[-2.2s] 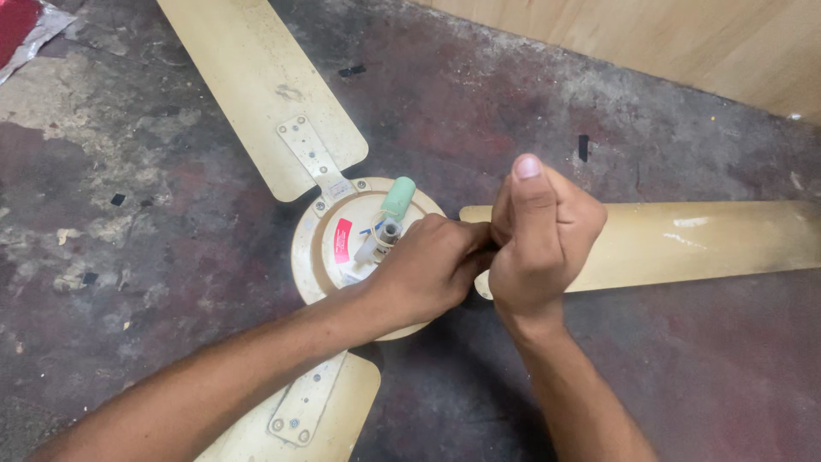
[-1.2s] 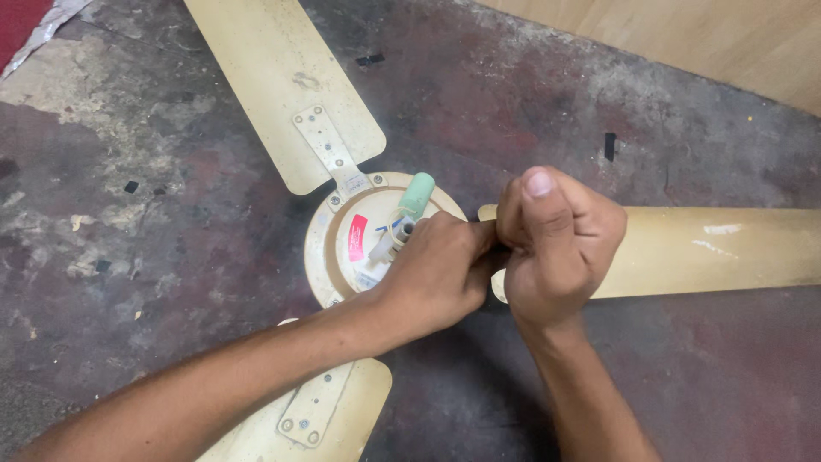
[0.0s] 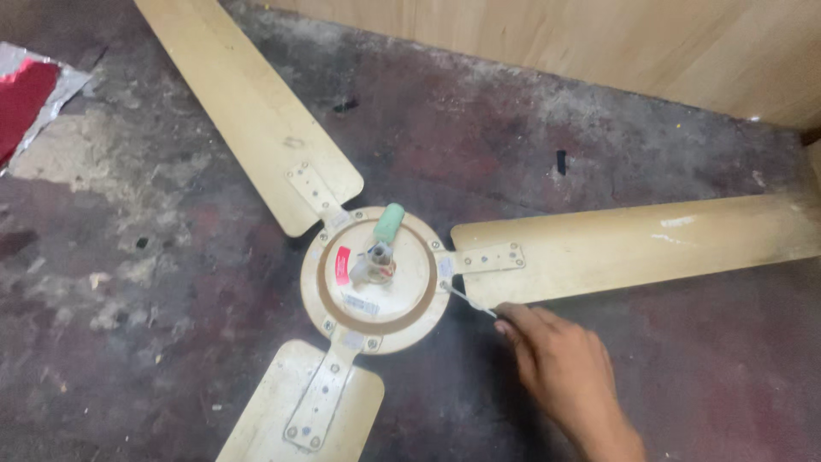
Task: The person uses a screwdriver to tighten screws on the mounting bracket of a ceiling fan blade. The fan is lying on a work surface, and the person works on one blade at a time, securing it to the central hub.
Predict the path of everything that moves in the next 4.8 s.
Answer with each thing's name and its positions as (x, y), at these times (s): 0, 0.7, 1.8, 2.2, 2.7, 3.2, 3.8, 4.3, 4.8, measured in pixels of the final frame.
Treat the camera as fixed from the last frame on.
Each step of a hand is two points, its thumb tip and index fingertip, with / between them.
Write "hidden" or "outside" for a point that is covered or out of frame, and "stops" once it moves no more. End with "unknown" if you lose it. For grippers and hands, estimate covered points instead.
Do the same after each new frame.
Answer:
black-handled screwdriver: (498, 317) (509, 354) (544, 363) (546, 362) (523, 344) (523, 328) (535, 336) (504, 278) (506, 216)
left hand: (463, 428)/(467, 401) (438, 296)/(453, 268) (455, 336)/(468, 320) (455, 333)/(468, 324) (440, 291)/(448, 287) (442, 300)/(449, 285) (438, 301)/(437, 299) (392, 244)/(375, 188) (384, 241)/(379, 202)
right hand: (501, 328)/(497, 308) (515, 368)/(510, 350) (547, 371)/(548, 365) (546, 370)/(547, 357) (519, 356)/(533, 327) (519, 343)/(528, 315) (557, 353)/(562, 329) (534, 275)/(528, 249) (563, 157)/(529, 213)

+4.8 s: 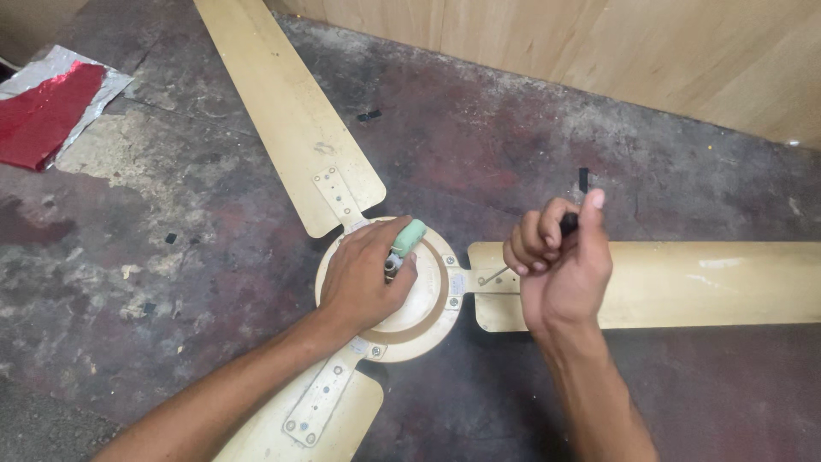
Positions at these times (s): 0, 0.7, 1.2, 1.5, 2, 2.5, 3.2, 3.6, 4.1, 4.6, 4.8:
black-handled screwdriver: (536, 248) (485, 228) (458, 223) (498, 235) (473, 272) (477, 318) (456, 309) (452, 310) (465, 312) (480, 309) (483, 314)
right hand: (600, 194)/(560, 248) (514, 175)/(511, 220) (462, 166)/(484, 201) (542, 186)/(535, 221) (543, 268)/(493, 283) (477, 328)/(475, 294) (445, 330)/(455, 305) (430, 334)/(450, 299) (462, 345)/(468, 305) (485, 342)/(481, 307) (486, 325)/(480, 296)

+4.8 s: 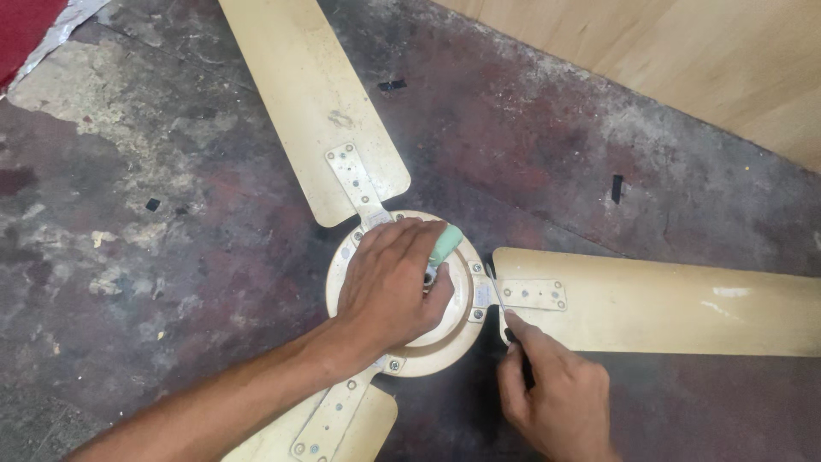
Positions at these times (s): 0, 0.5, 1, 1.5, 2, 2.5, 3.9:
black-handled screwdriver: (511, 335) (524, 318) (522, 303) (528, 284) (533, 272) (533, 264) (509, 259)
right hand: (512, 348)/(510, 315) (530, 326)/(523, 298) (524, 308)/(522, 285) (533, 280)/(527, 268) (534, 270)/(541, 259) (532, 252)/(544, 256) (529, 268)/(510, 248)

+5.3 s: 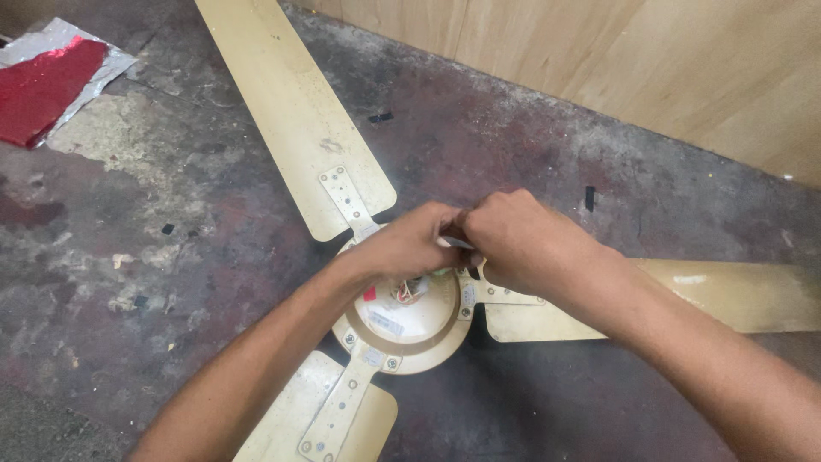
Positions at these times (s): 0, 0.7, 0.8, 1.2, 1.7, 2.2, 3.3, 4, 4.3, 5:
black-handled screwdriver: (472, 252) (476, 246) (483, 247) (488, 245) (507, 245) (499, 245) stops
left hand: (475, 260)/(484, 251) (476, 253)/(482, 249) (474, 252)/(478, 251) (472, 250)/(482, 250) (456, 258)/(482, 243) (456, 253)/(474, 239) (457, 250)/(474, 241) (458, 258)/(463, 247) (451, 261)/(463, 251) (458, 263)/(463, 248)
right hand: (496, 255)/(477, 244) (501, 249)/(488, 237) (500, 249)/(491, 233) (503, 242)/(507, 236) (519, 234)/(522, 233) (510, 236)/(515, 237) (507, 233)/(514, 236) (509, 228)/(518, 233) (509, 229)/(517, 237) (504, 231)/(511, 234)

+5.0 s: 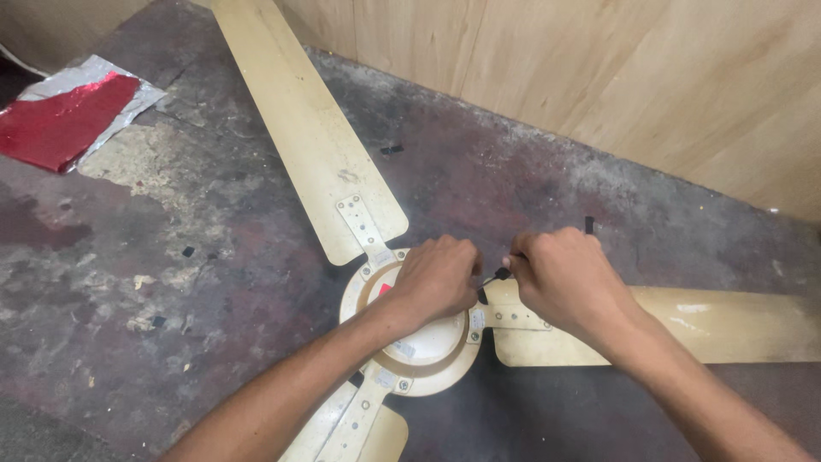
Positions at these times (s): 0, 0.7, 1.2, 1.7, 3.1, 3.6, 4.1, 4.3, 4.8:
left hand: (466, 288)/(471, 274) (461, 281)/(471, 270) (465, 278)/(476, 272) (462, 277)/(475, 271) stops
right hand: (511, 258)/(517, 260) (518, 259)/(525, 265) (520, 259)/(527, 265) (509, 268)/(516, 266) (507, 257)/(518, 255) (520, 259)/(531, 257) (517, 257)/(525, 255) (513, 259)/(523, 256) (517, 244)/(535, 258)

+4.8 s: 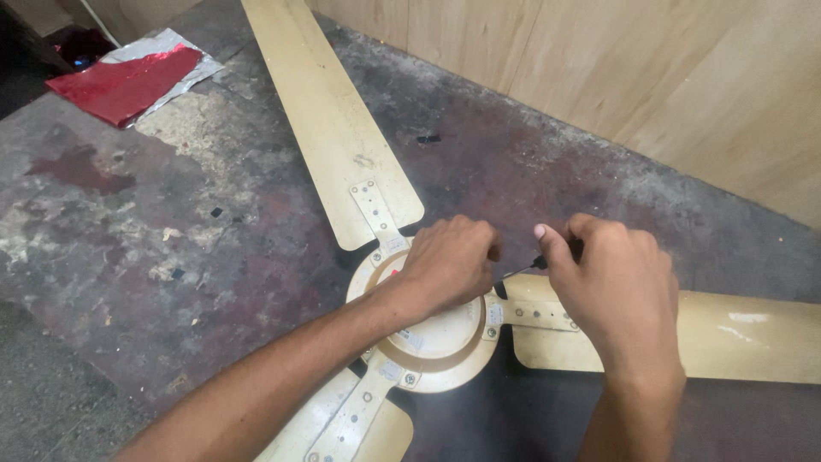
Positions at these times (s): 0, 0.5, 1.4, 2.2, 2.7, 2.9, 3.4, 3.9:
black-handled screwdriver: (540, 263) (542, 262) (533, 260) (535, 260) (529, 260) (517, 252) (535, 257) (529, 264)
left hand: (479, 263)/(492, 256) (475, 265)/(490, 258) (486, 262)/(497, 265) (481, 263)/(496, 263) (484, 248)/(498, 248) (492, 250)/(504, 247) (481, 254)/(502, 248) (478, 258)/(497, 250)
right hand: (542, 233)/(562, 253) (547, 245)/(560, 254) (539, 237)/(549, 245) (542, 237)/(552, 249) (533, 239)/(541, 248) (528, 249)/(518, 235) (544, 234)/(556, 248) (538, 240)/(546, 249)

